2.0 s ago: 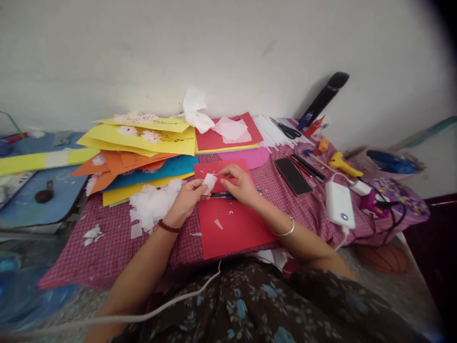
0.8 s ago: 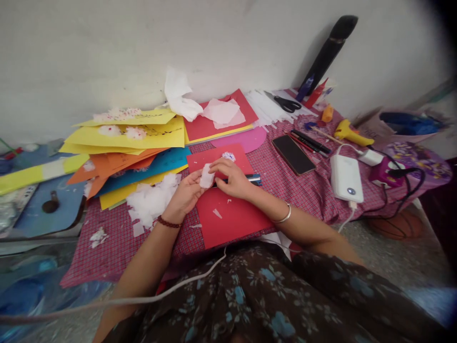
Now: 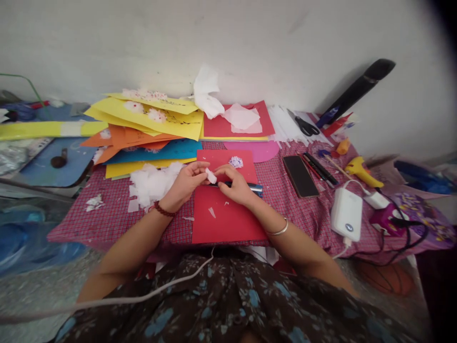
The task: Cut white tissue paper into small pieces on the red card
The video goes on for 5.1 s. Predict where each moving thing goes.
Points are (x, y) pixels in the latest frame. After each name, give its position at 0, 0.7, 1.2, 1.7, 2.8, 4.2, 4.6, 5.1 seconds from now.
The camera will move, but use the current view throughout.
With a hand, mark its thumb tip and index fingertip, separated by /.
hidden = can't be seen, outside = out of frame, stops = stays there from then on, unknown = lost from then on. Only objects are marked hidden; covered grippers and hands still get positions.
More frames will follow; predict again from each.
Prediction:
small white tissue piece: (211, 176) (214, 175) (211, 175) (211, 173) (215, 175) (227, 173) (227, 172) (225, 175)
left hand: (211, 175)/(210, 166) (212, 173)/(212, 167) (213, 178)/(211, 168) (211, 173)/(210, 166) (211, 169)/(207, 174) (226, 175)/(223, 164) (215, 178)/(221, 163) (220, 176)/(220, 180)
right hand: (221, 183)/(214, 176) (218, 177)/(215, 180) (216, 179)/(213, 179) (219, 176)/(214, 176) (222, 174)/(218, 175) (230, 168)/(229, 170) (223, 174)/(226, 170) (219, 178)/(224, 179)

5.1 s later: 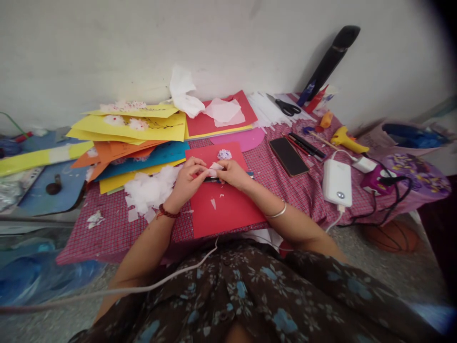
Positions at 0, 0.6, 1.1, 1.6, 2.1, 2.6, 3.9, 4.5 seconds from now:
left hand: (209, 171)/(210, 175) (212, 174)/(207, 180) (213, 176)/(207, 182) (208, 172)/(207, 175) (204, 168)/(201, 170) (209, 176)/(210, 178) (204, 168)/(201, 167) (207, 171)/(202, 170)
right hand: (209, 173)/(215, 174) (204, 178)/(215, 182) (205, 179)/(218, 182) (208, 178)/(211, 178) (216, 165)/(216, 165) (213, 161)/(218, 171) (212, 170)/(213, 172) (214, 173)/(208, 169)

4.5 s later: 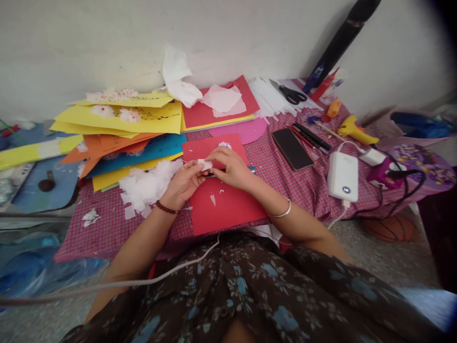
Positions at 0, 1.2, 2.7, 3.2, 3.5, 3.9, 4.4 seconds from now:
small white tissue piece: (205, 165) (176, 156) (177, 166) (180, 167) (183, 168) (183, 158) (184, 158)
blue and black utility knife: (251, 171) (224, 178) (223, 183) (225, 183) (226, 183) (225, 177) (223, 179)
left hand: (206, 166)/(200, 165) (175, 154)/(170, 155) (181, 168)/(179, 169) (184, 172)/(181, 174) (186, 175)/(184, 171) (190, 163)/(187, 162) (192, 162)/(188, 161)
right hand: (213, 168)/(206, 164) (219, 169)/(211, 178) (218, 175)/(211, 182) (219, 175)/(211, 181) (219, 174)/(211, 180) (219, 168)/(212, 174) (217, 169)/(210, 175)

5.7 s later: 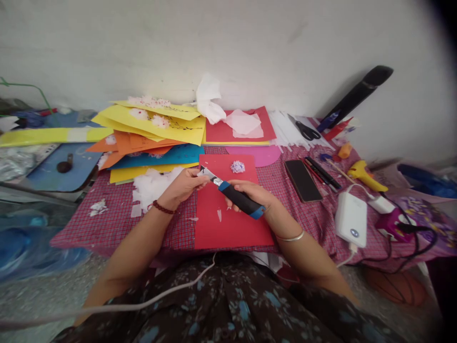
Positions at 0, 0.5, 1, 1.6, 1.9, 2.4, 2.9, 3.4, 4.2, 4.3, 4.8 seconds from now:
small white tissue piece: (205, 172) (201, 171) (204, 176) (179, 162) hidden hidden hidden hidden hidden hidden hidden
small white tissue piece: hidden hidden hidden hidden hidden (197, 169) (227, 181) (237, 179) (229, 179) stops
blue and black utility knife: (239, 197) (238, 198) (237, 198) (240, 190) (238, 187) (233, 194) (239, 192) stops
left hand: (211, 178)/(202, 184) (205, 176)/(200, 180) (209, 177)/(202, 184) (179, 165)/(177, 172) (156, 174)/(159, 169) (198, 171)/(193, 172) (232, 173)/(226, 173) (229, 187)/(236, 183) (229, 179)/(225, 182) stops
right hand: (231, 186)/(223, 190) (231, 188)/(223, 192) (231, 188)/(222, 191) (236, 187)/(229, 186) (235, 190)/(229, 185) (234, 197)/(224, 188) (229, 176)/(232, 177) (235, 173)/(241, 175) (229, 180)/(231, 182) (229, 181)/(231, 182) (227, 185)/(227, 187)

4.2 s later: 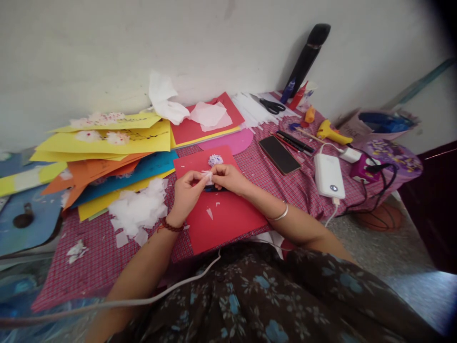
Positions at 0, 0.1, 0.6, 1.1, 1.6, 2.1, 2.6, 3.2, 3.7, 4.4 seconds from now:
small white tissue piece: (208, 177) (208, 178) (205, 179) (208, 175) (184, 171) (170, 166) (175, 169) (182, 171) (182, 169) (181, 176)
left hand: (208, 177)/(205, 181) (208, 177)/(204, 182) (209, 179)/(203, 182) (194, 165)/(209, 185) (188, 171)/(180, 170) (168, 165)/(169, 170) (174, 166)/(175, 174) (179, 167)/(182, 178) (189, 173)/(187, 176) (188, 183)/(182, 185)
right hand: (209, 178)/(211, 179) (209, 178)/(211, 179) (207, 184)/(209, 185) (217, 173)/(211, 174) (215, 193)/(209, 179) (213, 177)/(208, 179) stops

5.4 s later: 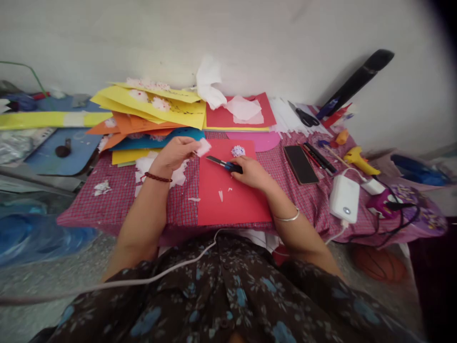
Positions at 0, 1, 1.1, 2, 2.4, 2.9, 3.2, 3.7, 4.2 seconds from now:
large white tissue sheet: (243, 108) (243, 108) (243, 108) (243, 108) (243, 108) (243, 108) (240, 106) (249, 84) (266, 170)
left hand: (203, 148)/(196, 151) (187, 195)/(187, 193) (198, 207)/(199, 207) (187, 215)/(185, 220) (181, 202)/(179, 206) (231, 194)/(236, 195) (251, 197)/(255, 195) (254, 196)/(262, 190) (248, 175)/(253, 170)
right hand: (233, 174)/(228, 165) (224, 191)/(219, 193) (225, 190)/(220, 192) (237, 184)/(236, 182) (231, 187)/(224, 185) (256, 122)/(254, 117) (244, 120)/(242, 114) (252, 73)/(250, 78) (279, 144)/(283, 145)

